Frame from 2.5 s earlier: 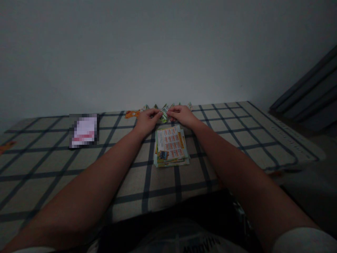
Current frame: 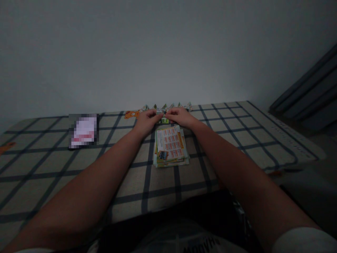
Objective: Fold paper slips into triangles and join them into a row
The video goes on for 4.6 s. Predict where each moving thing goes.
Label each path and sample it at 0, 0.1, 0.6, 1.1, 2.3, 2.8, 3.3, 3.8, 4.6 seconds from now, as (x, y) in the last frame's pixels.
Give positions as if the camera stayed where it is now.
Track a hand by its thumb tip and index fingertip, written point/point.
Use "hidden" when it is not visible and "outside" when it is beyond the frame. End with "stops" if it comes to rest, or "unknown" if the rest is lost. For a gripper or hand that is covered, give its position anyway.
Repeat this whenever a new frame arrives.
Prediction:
right hand: (165, 116)/(167, 120) (164, 117)/(167, 120) (164, 118)/(165, 119) (164, 117)/(165, 119) (164, 114)/(163, 113) (163, 116)/(168, 113) (163, 116)/(169, 114) (164, 116)/(170, 114) (163, 117)/(166, 117)

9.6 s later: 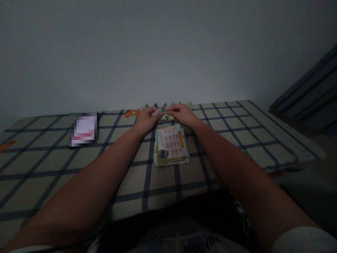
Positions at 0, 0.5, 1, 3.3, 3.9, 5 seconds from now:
left hand: (164, 115)/(161, 116) (166, 116)/(162, 114) (166, 118)/(162, 114) (161, 112)/(161, 106) (167, 115)/(167, 111) (167, 119)/(167, 113)

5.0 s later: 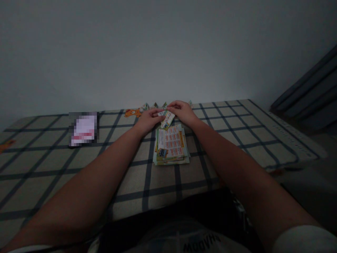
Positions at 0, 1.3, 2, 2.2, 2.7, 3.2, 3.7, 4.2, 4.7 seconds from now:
folded printed paper slip: (167, 118) (167, 112) (164, 111) (164, 110) (162, 110) (161, 110) (161, 109) (161, 109) (163, 107)
left hand: (167, 118)/(167, 113) (167, 114)/(163, 110) (164, 110)/(157, 110) (163, 109)/(156, 110) (163, 110)/(159, 112) (163, 110)/(160, 110) (160, 105)/(160, 108) (153, 100)/(157, 108) (156, 103)/(156, 112)
right hand: (167, 109)/(168, 108) (165, 112)/(167, 114) (164, 113)/(169, 115) (164, 114)/(169, 117) (164, 115)/(170, 119) (165, 113)/(169, 115) (166, 108)/(170, 112) (166, 107)/(173, 112) (170, 106)/(170, 107)

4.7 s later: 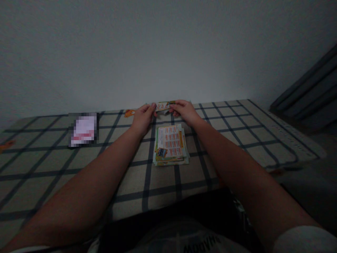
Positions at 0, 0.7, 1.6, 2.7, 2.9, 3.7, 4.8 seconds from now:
folded printed paper slip: (163, 107) (163, 106) (164, 107) (164, 110) (163, 112) (163, 114) (165, 115)
left hand: (156, 103)/(155, 112) (158, 110)/(156, 105) (157, 104)/(155, 111) (165, 113)/(164, 106) (166, 113)/(165, 114) (166, 114)/(163, 118) (166, 113)/(164, 121)
right hand: (169, 106)/(169, 107) (171, 108)/(169, 105) (169, 103)/(170, 106) (167, 107)/(168, 100) (166, 108)/(166, 101) (165, 104)/(169, 111) (164, 109)/(168, 113)

